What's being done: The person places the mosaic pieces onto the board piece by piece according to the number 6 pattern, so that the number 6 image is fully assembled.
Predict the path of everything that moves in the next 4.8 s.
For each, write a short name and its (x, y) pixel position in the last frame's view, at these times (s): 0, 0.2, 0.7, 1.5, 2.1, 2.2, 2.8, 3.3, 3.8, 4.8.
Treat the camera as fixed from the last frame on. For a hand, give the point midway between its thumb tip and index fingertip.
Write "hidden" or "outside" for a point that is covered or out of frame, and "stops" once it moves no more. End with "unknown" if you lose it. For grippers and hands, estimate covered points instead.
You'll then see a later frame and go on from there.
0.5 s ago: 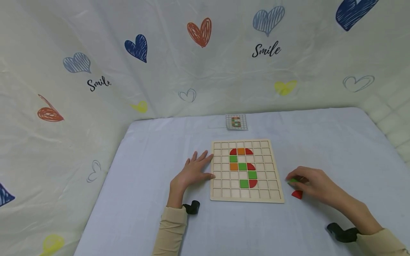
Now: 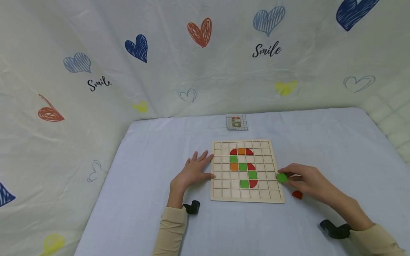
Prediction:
green square mosaic tile: (281, 178) (276, 178) (266, 177) (255, 177) (249, 178) (249, 178) (244, 178) (237, 176) stops
right hand: (287, 180) (283, 180) (272, 179) (261, 180) (254, 181) (253, 182) (249, 180) (242, 178) (240, 177) (261, 178)

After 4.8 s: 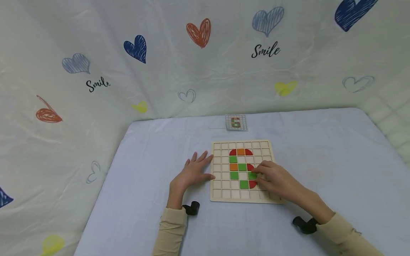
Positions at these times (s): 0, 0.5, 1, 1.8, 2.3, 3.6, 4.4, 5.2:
red quarter-circle mosaic tile: (299, 194) (299, 194) (299, 194) (298, 195) (299, 189) (263, 183) (242, 182) (234, 182)
right hand: (260, 178) (281, 185) (298, 195) (303, 197) (303, 194) (265, 185) (244, 183) (236, 187)

